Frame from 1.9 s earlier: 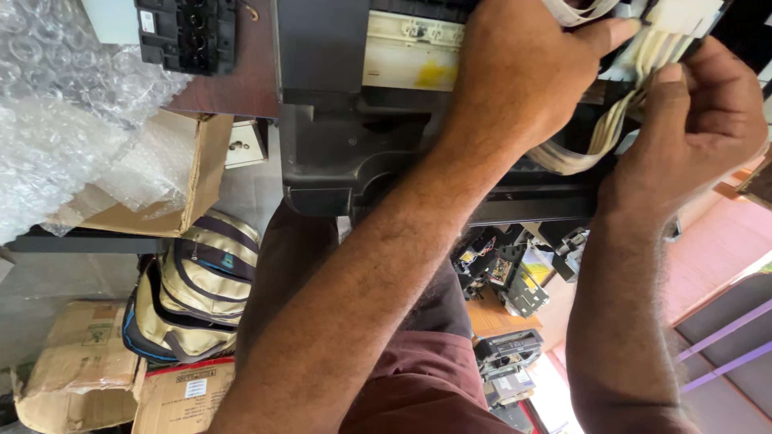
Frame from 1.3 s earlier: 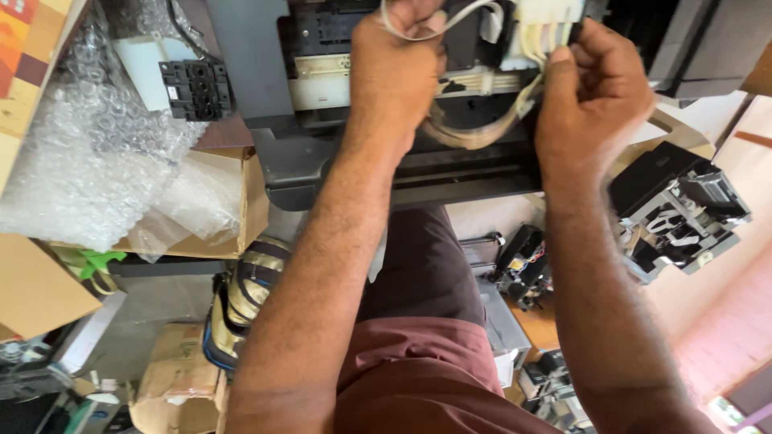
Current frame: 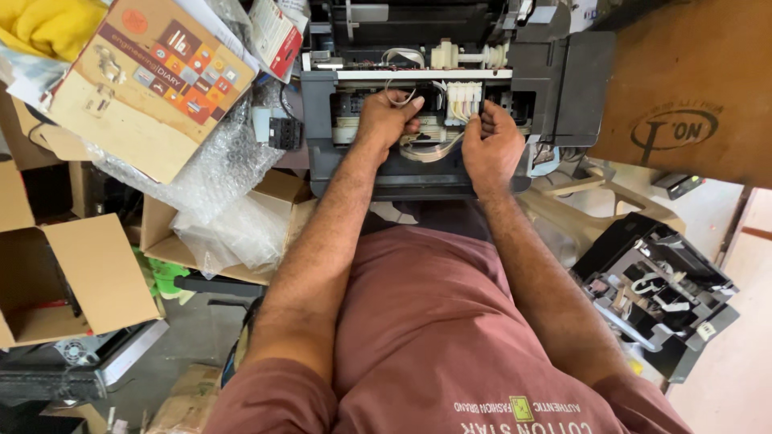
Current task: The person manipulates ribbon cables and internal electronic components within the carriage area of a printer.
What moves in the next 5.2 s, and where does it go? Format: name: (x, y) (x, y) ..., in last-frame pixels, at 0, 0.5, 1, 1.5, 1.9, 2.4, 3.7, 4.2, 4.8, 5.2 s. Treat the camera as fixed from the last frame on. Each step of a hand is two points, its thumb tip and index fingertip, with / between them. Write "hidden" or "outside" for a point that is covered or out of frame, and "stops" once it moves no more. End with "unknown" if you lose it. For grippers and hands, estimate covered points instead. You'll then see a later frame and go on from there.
white flat ribbon cable: (408, 99) (413, 101) (412, 98) (419, 96) (425, 95) (416, 93) (416, 89) (408, 93) (410, 92) (425, 94)
left hand: (422, 100)/(417, 104) (421, 110)/(417, 107) (415, 107)/(415, 89) (435, 122)/(428, 101) (438, 121)/(423, 100) (433, 115)/(415, 89) (432, 100)/(428, 100) (447, 118)/(432, 96) (440, 114)/(433, 102) (442, 115)/(437, 107)

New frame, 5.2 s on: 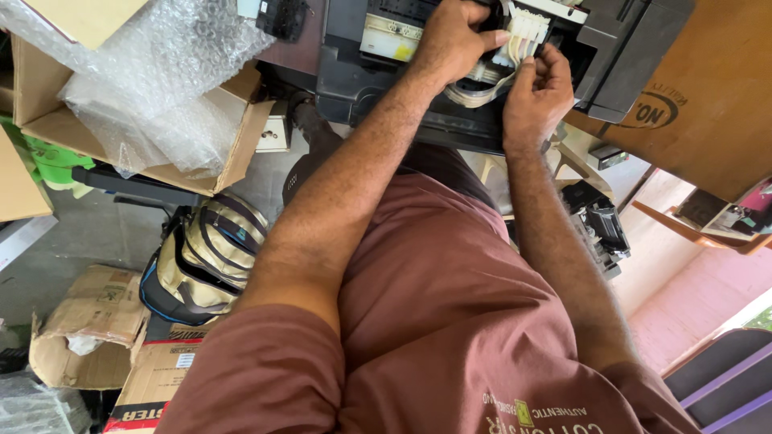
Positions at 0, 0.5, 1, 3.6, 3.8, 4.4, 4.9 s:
white flat ribbon cable: (492, 2) outside outside hidden hidden hidden hidden
left hand: (505, 38)/(497, 27) (509, 33)/(502, 16) (514, 34)/(506, 13) (517, 53)/(497, 60) (515, 51)/(495, 57) unknown
right hand: (532, 58)/(541, 45) (536, 56)/(546, 43) (539, 58)/(548, 43) (551, 83)/(550, 89) (550, 85)/(549, 85) (543, 82)/(543, 86) (528, 81)/(534, 87)

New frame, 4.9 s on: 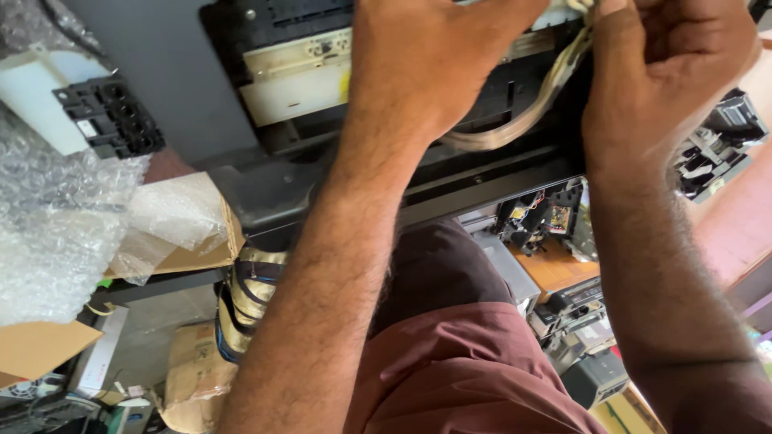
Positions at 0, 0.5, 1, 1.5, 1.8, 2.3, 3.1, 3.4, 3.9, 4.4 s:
right hand: (617, 2)/(631, 10) outside/(620, 3) outside outside outside outside outside outside outside outside

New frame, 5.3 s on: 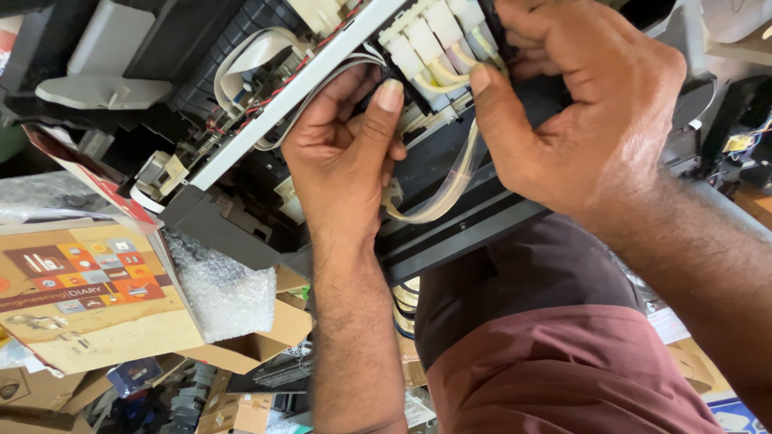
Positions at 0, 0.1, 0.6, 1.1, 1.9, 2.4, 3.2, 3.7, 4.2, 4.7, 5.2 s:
white flat ribbon cable: (320, 84) (323, 83) (327, 87) (320, 81) (325, 75) (330, 79) (300, 81) (313, 73) (313, 94) (306, 103) (310, 102)
left hand: (392, 96)/(371, 66) (394, 97)/(372, 66) (390, 98)/(378, 72) (382, 88)/(374, 64) (385, 81)/(380, 63) (385, 73)/(388, 68) (398, 56)/(386, 35) (380, 78)/(379, 50) (356, 133)/(368, 82) (358, 164)/(362, 94) (348, 168)/(362, 95)
right hand: (510, 76)/(515, 31) (512, 72)/(518, 30) (515, 64)/(535, 12) (521, 62)/outside (534, 62)/outside (525, 71)/(539, 9) (548, 62)/(538, 42) (539, 67)/(532, 22) (480, 81)/(492, 51) (455, 99)/(467, 59) (442, 111)/(452, 65)

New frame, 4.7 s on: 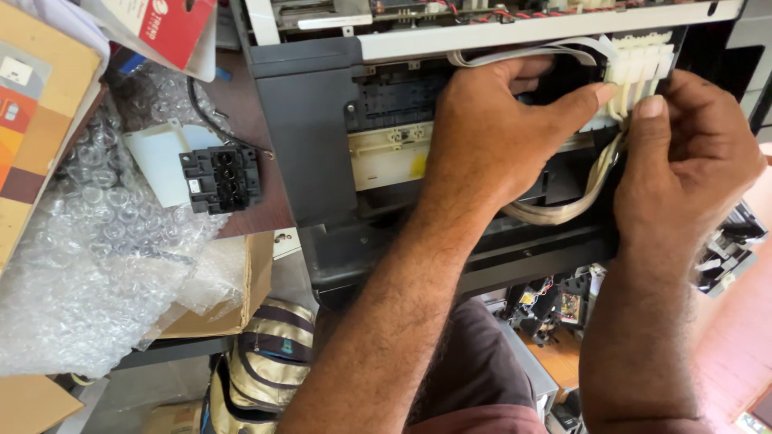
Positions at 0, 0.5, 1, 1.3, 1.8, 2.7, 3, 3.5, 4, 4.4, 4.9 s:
white flat ribbon cable: (521, 52) (535, 51) (531, 50) (530, 45) (540, 49) (524, 58) (538, 55) (545, 55) (547, 47) stops
left hand: (601, 98)/(558, 71) (604, 95)/(558, 72) (607, 97)/(563, 77) (604, 97)/(563, 68) (605, 91)/(569, 87) (605, 100)/(555, 93) (593, 102)/(561, 85) (562, 104)/(563, 85) (560, 114)/(564, 75) (543, 109)/(559, 51) (562, 108)/(559, 56)
right hand: (652, 93)/(659, 78) (659, 91)/(667, 73) (648, 96)/(665, 72) (644, 100)/(666, 70) (644, 99)/(667, 69) (631, 103)/(703, 51) (618, 89)/(713, 31) (617, 101)/(732, 48) (633, 103)/(725, 42) (634, 105)/(648, 88) (593, 106)/(603, 111)

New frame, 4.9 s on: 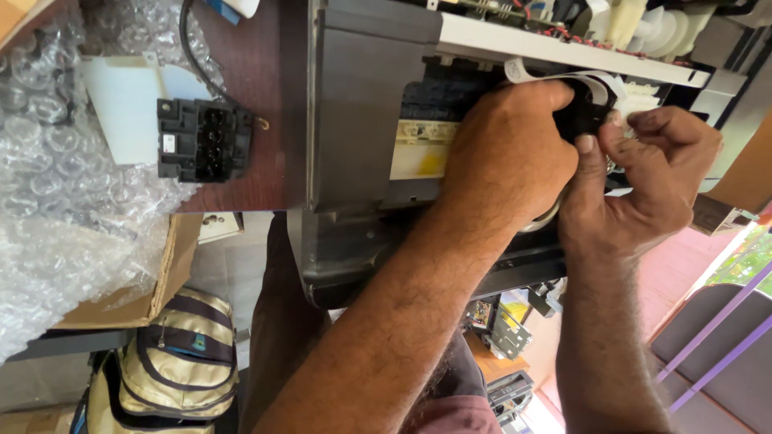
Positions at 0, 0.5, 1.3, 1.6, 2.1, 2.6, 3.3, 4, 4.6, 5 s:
white flat ribbon cable: (562, 76) (553, 74) (541, 78) (540, 80) (540, 75) (528, 81) (538, 86) (517, 77) (514, 65) (521, 62)
left hand: (570, 134)/(568, 89) (574, 116)/(558, 92) (587, 114)/(555, 92) (578, 110)/(553, 93) (579, 110)/(563, 121) (574, 112)/(558, 132) (589, 108)/(566, 128) (585, 107)/(559, 104) (556, 104)/(531, 92) (543, 103)/(529, 92)
right hand: (590, 136)/(597, 142) (588, 141)/(600, 146) (584, 144)/(594, 143) (583, 139)/(601, 121) (585, 144)/(588, 143) (580, 144)/(585, 144) (580, 143)/(586, 158) (592, 127)/(608, 130) (641, 97)/(660, 83) (648, 93)/(650, 87)

